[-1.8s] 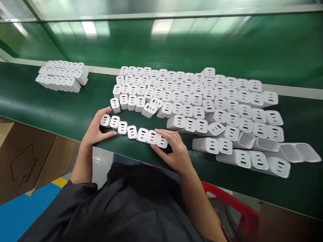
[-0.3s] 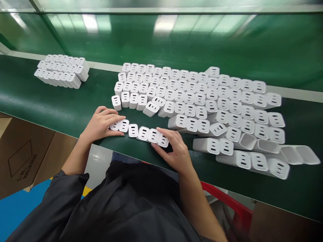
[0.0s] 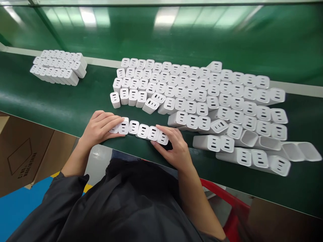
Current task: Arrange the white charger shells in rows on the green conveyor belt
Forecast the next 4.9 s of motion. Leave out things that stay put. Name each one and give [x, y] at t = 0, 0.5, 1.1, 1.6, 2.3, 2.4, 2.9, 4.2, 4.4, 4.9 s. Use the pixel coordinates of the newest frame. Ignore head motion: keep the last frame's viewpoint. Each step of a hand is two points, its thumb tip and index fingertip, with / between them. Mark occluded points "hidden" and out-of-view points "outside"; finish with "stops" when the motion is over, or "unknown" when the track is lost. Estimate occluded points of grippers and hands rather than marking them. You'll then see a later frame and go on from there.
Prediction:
bunch of three white charger shells: [123, 126] [123, 133] [140, 155] [143, 154] [305, 171] outside outside outside stops
row of three white charger shells: [143, 131] [143, 131] [144, 130] [144, 130] [144, 130] [144, 130] [144, 130] [123, 123] [119, 121] [114, 119]
left hand: [123, 135]/[126, 119] [123, 140]/[125, 125] [140, 164]/[145, 146] [138, 169]/[138, 144] [128, 155]/[130, 141] [130, 153]/[132, 142] [132, 143]/[132, 140] [130, 131]/[135, 119] [122, 127]/[128, 114] [184, 153]/[200, 141]
right hand: [154, 140]/[155, 126] [153, 140]/[156, 125] [152, 159]/[157, 141] [139, 162]/[140, 143] [305, 180]/outside outside outside [228, 157]/[259, 150] [232, 158]/[262, 152] [213, 152]/[222, 144]

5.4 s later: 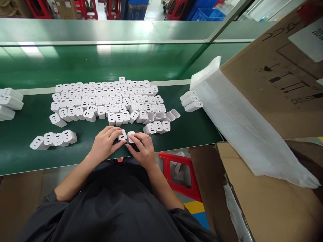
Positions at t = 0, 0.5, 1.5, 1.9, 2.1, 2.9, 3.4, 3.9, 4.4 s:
pair of white charger shells: [126, 136] [124, 138] [125, 139] [120, 139] [119, 140] [115, 140] stops
pair of white charger shells: [153, 127] [153, 127] [149, 129] [140, 135] [135, 138] [129, 138] [130, 139] [183, 139] [204, 126]
left hand: [125, 140]/[124, 135] [119, 142]/[124, 131] [132, 144]/[135, 130] [125, 143]/[129, 128] [123, 143]/[127, 128] [125, 144]/[125, 129] [125, 143]/[126, 129] [123, 147]/[122, 126] [117, 148]/[115, 126]
right hand: [130, 143]/[127, 136] [137, 140]/[126, 136] [147, 135]/[147, 129] [137, 141]/[141, 128] [136, 145]/[135, 130] [138, 138]/[129, 130] [127, 148]/[124, 130] [175, 141]/[188, 129] [195, 122]/[208, 119]

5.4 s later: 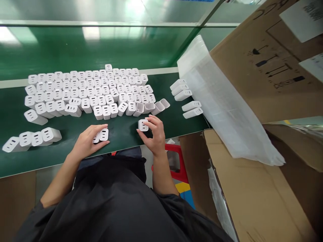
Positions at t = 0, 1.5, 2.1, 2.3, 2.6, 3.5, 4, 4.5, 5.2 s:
row of three white charger shells: [39, 138] [39, 138] [39, 138] [39, 138] [39, 138] [39, 138] [37, 141] outside outside
pair of white charger shells: [101, 136] [100, 137] [94, 141] [82, 137] [70, 136] [61, 134] [46, 141] outside outside
white charger shell: [143, 125] [117, 134] [109, 136] [99, 131] outside stops
left hand: [108, 140]/[108, 126] [108, 142]/[108, 127] [104, 145]/[102, 130] [93, 142]/[91, 126] [71, 144]/[61, 122] [33, 152]/[10, 125] [41, 148]/[34, 135] outside outside
right hand: [139, 129]/[143, 122] [116, 142]/[116, 129] [110, 145]/[107, 131] [109, 144]/[106, 131] [107, 144]/[101, 131] [69, 138]/[58, 132] [59, 143]/[46, 138] outside outside

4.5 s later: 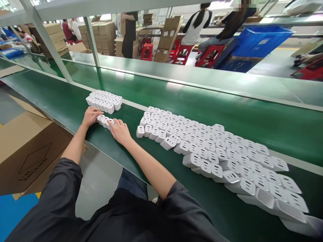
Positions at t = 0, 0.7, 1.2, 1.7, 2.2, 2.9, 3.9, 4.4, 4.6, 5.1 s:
row of three white charger shells: [100, 119] [91, 108] [90, 107] hidden hidden hidden hidden hidden hidden hidden
pair of white charger shells: [109, 123] [98, 110] [94, 107] [99, 107] stops
left hand: [99, 112]/[103, 114] [78, 96]/[83, 97] [78, 97]/[82, 98] [80, 97]/[79, 95] [88, 97]/[86, 93] [81, 95]/[81, 95] [79, 95]/[81, 96] stops
right hand: [112, 128]/[108, 121] [101, 117]/[98, 110] [97, 117]/[94, 111] [91, 124]/[88, 120] [93, 124]/[91, 118] [110, 106]/[109, 116] [120, 104]/[119, 105] [119, 104]/[117, 104] [120, 106]/[121, 102] [117, 111]/[118, 105]

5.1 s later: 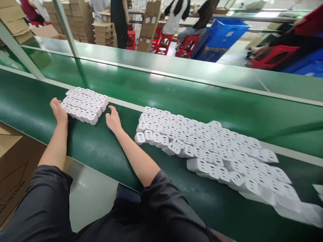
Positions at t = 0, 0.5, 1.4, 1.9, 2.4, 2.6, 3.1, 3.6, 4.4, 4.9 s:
row of six white charger shells: [160, 140] [160, 140] [168, 143] [166, 143] [166, 146] [168, 150] [168, 153] [168, 157] [168, 163] [169, 162]
left hand: [52, 99]/[56, 99] [106, 115]/[101, 106] [159, 149]/[167, 136] [158, 146]/[164, 138] [157, 148]/[164, 142] [157, 151]/[166, 146] [159, 156]/[165, 148] [162, 162]/[166, 148] [164, 167]/[167, 154] [167, 160]/[162, 145]
right hand: [108, 115]/[107, 107] [161, 174]/[151, 165] [178, 155]/[182, 141] [181, 155]/[175, 147] [174, 154]/[174, 149] [177, 160]/[174, 152] [175, 161]/[174, 149] [175, 168]/[174, 150] [173, 172]/[169, 152] [172, 172]/[169, 152]

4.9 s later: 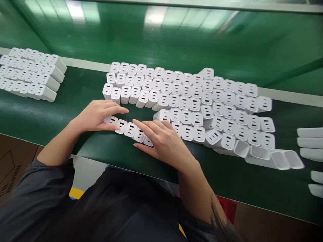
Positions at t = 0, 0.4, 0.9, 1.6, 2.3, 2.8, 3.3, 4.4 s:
row of six white charger shells: [133, 131] [125, 129] [125, 129] [125, 128] [127, 132] stops
left hand: [123, 131]/[127, 113] [108, 93]/[123, 105] [110, 105]/[124, 109] [105, 129]/[116, 114] [105, 134]/[118, 120] stops
right hand: [137, 141]/[132, 120] [135, 141]/[131, 123] [137, 141]/[136, 121] [138, 142]/[136, 123] [138, 143]/[135, 127] [137, 147]/[134, 126] [137, 149]/[135, 125] [138, 144]/[135, 127]

